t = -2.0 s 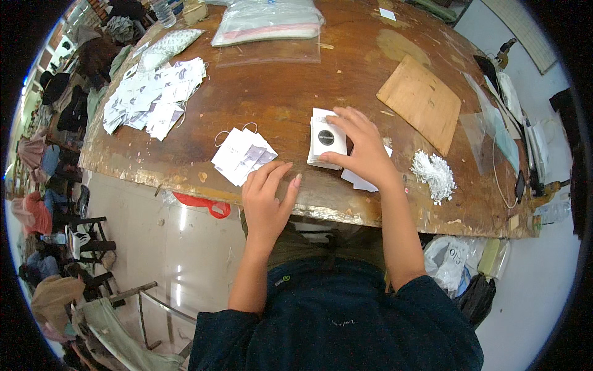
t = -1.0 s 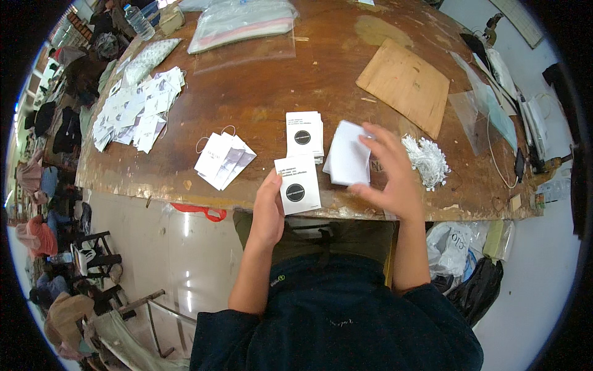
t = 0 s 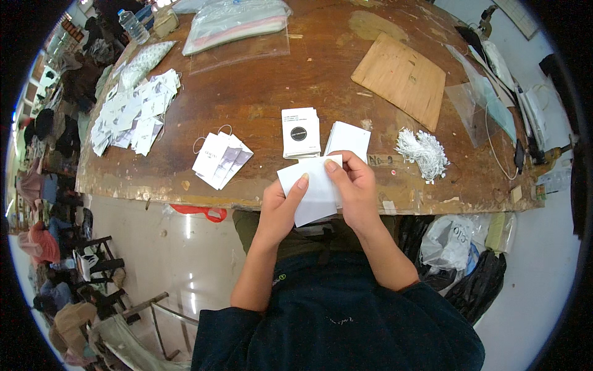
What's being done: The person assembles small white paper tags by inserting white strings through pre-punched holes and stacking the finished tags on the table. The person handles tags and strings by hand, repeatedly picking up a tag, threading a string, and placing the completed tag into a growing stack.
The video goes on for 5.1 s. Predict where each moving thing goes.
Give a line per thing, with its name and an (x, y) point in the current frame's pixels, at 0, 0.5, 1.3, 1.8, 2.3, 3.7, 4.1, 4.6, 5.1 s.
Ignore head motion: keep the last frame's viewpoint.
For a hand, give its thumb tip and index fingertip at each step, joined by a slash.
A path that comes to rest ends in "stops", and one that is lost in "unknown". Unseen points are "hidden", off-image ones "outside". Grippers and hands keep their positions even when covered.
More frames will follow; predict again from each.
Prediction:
white tag with black round logo: hidden hidden hidden hidden hidden hidden (297, 174) (217, 154) (216, 158)
plain white paper tag: (311, 191) (313, 190) (302, 188) (305, 189) (306, 195) (296, 189) (301, 181) hidden hidden
white tag string: hidden hidden (438, 145) (432, 141) (451, 132) (311, 163) (311, 167) (261, 131) (262, 137)
left hand: (303, 177)/(311, 173) (305, 178)/(312, 171) (296, 175)/(300, 172) (299, 175)/(303, 170) (301, 184)/(302, 175) (297, 180)/(296, 170) (299, 187)/(301, 177) (236, 173)/(229, 157) (257, 170)/(244, 159)
right hand: (329, 164)/(324, 162) (330, 164)/(324, 161) (445, 141)/(445, 138) (447, 139)/(445, 137) (467, 120)/(463, 119) (312, 168)/(315, 168) (313, 167)/(310, 170) (309, 114)/(317, 100) (300, 145)/(305, 108)

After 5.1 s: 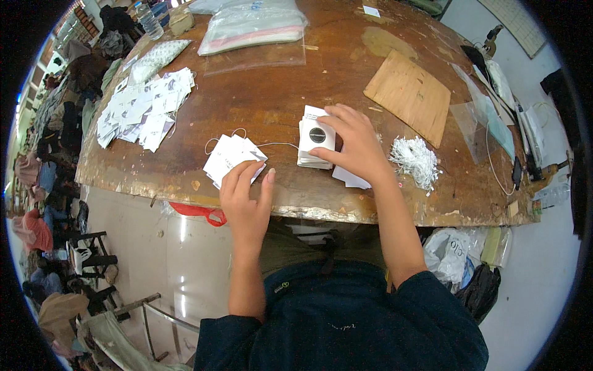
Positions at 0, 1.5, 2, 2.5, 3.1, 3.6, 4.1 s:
plain white paper tag: (348, 174) (319, 190) (322, 190) (324, 189) (338, 190) (328, 188) (329, 191)
white tag string: hidden hidden hidden hidden (408, 151) (421, 148) (419, 148)
left hand: (272, 175)/(259, 163) (313, 183)/(316, 172) (316, 182)/(323, 174) (322, 187)/(323, 175) (333, 186)/(336, 179) (322, 185)/(324, 177) (323, 187)/(325, 179)
right hand: (314, 154)/(321, 118) (335, 178)/(341, 153) (338, 171)/(337, 164) (339, 172)/(338, 162) (409, 147)/(411, 147) (435, 147)/(429, 146) (428, 144)/(423, 141)

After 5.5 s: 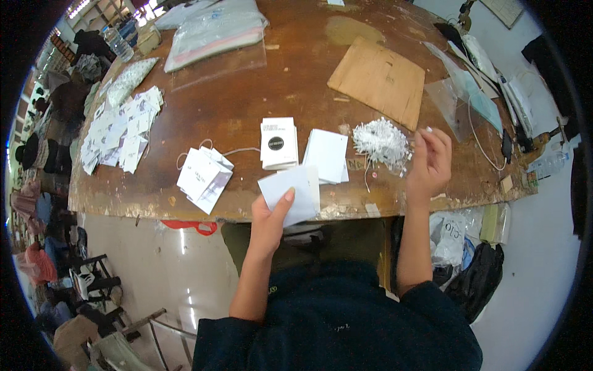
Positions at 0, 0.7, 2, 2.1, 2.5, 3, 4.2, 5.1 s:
white tag with black round logo: hidden hidden hidden hidden hidden (271, 193) (199, 174) (199, 174)
plain white paper tag: (290, 195) (311, 210) (274, 202) (276, 201) (279, 202) (297, 216) hidden hidden
white tag string: (422, 136) (348, 163) (292, 187) (293, 185) (293, 181) (288, 195) (240, 143) (240, 143)
white tag with black round logo: (278, 141) (278, 141) (278, 141) (278, 141) (278, 141) (278, 141) (266, 192) (260, 175)
plain white paper tag: (326, 153) (326, 153) (326, 153) (326, 153) (326, 153) (326, 153) (326, 153) (269, 205)
left hand: (289, 189)/(291, 181) (308, 205)/(315, 190) (276, 200)/(276, 192) (278, 199)/(278, 193) (285, 203)/(283, 193) (286, 213)/(292, 203) (257, 188)/(262, 174) (261, 190)/(274, 178)
right hand: (415, 134)/(419, 127) (356, 166)/(357, 151) (300, 189)/(297, 188) (300, 188)/(300, 189) (294, 185)/(296, 184) (292, 182)/(290, 187) (308, 198)/(304, 152) (291, 230)/(269, 184)

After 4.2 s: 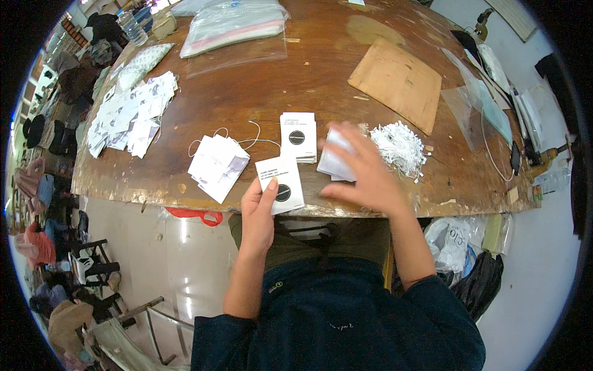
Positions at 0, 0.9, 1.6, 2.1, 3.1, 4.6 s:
white tag with black round logo: (281, 185) (278, 168) hidden hidden hidden hidden
plain white paper tag: (337, 154) (290, 196) (297, 191) (300, 193) (310, 193) (348, 234)
white tag string: hidden hidden hidden hidden (376, 180) (345, 191)
left hand: (273, 181)/(277, 167) (277, 183)/(290, 171) (298, 188)/(300, 180) (302, 190)/(302, 181) (309, 190)/(308, 183) (345, 234)/(347, 219)
right hand: (324, 194)/(323, 147) (305, 226)/(287, 177) (316, 169)/(313, 166) (319, 170)/(313, 168) (395, 181)/(397, 173) (355, 183)/(349, 187)

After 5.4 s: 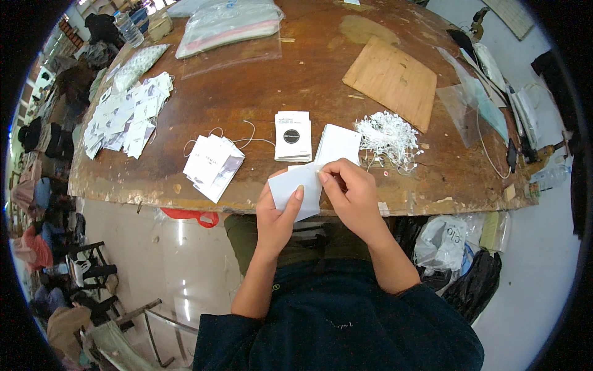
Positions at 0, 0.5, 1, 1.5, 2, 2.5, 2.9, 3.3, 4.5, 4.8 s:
white tag with black round logo: hidden (300, 181) (212, 159) (204, 165) stops
plain white paper tag: (296, 192) (313, 202) hidden hidden hidden hidden hidden hidden hidden hidden
white tag string: (319, 173) (324, 179) (237, 122) (220, 131) (220, 131) (220, 131) (220, 131) (220, 131) hidden hidden
white tag with black round logo: (293, 134) (293, 134) (293, 134) (294, 126) (275, 190) (277, 188) (291, 179) (305, 170) (297, 167) (302, 168)
plain white paper tag: (339, 145) (339, 145) (339, 145) (339, 145) (339, 145) (338, 150) (288, 202) (296, 203) (297, 198) (305, 197)
left hand: (300, 190)/(294, 176) (307, 199)/(312, 186) (236, 180)/(230, 164) (261, 190)/(253, 172) (268, 185)/(276, 176) (264, 185)/(278, 177) (249, 179)/(292, 170) (292, 186)/(297, 175) (292, 183)/(285, 170) (296, 183)/(289, 170)
right hand: (324, 175)/(326, 175) (321, 182)/(321, 181) (313, 123)/(318, 111) (291, 156)/(294, 116) (331, 185)/(340, 143) (336, 175)/(344, 144) (301, 233)/(290, 190) (308, 185)/(313, 169) (388, 141)/(389, 139) (416, 132)/(414, 134)

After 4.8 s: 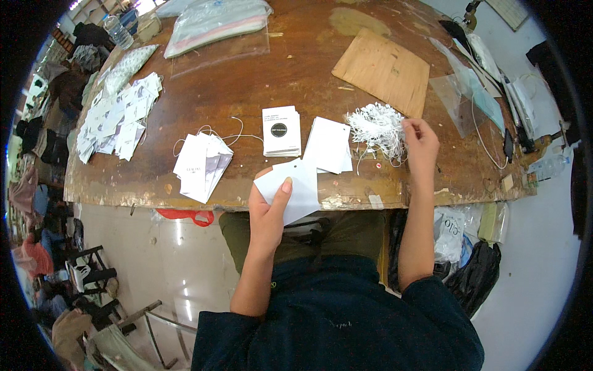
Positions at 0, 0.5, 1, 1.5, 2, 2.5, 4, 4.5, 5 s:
white tag with black round logo: (292, 163) (294, 164) (334, 193) (320, 185) (306, 178) (262, 185) (286, 180) (268, 188) (202, 151)
plain white paper tag: (288, 193) (288, 192) (305, 207) (292, 204) (302, 209) (268, 193) (279, 186) (269, 204) hidden
white tag string: (404, 128) (416, 133) (417, 117) (430, 120) (320, 156) (311, 171) (291, 180) (306, 162) (222, 135)
left hand: (285, 179)/(279, 166) (286, 181)/(279, 168) (311, 195)/(307, 179) (298, 192)/(295, 178) (299, 193)/(301, 175) (257, 181)/(263, 167) (285, 192)/(281, 185) (277, 202)/(283, 195) (219, 160)/(200, 149)
right hand: (409, 123)/(407, 125) (436, 123)/(433, 120) (423, 104)/(424, 93) (443, 98)/(444, 95) (345, 149)/(336, 138) (346, 175)/(347, 177) (295, 174)/(294, 178) (317, 138)/(316, 146) (277, 353)/(237, 351)

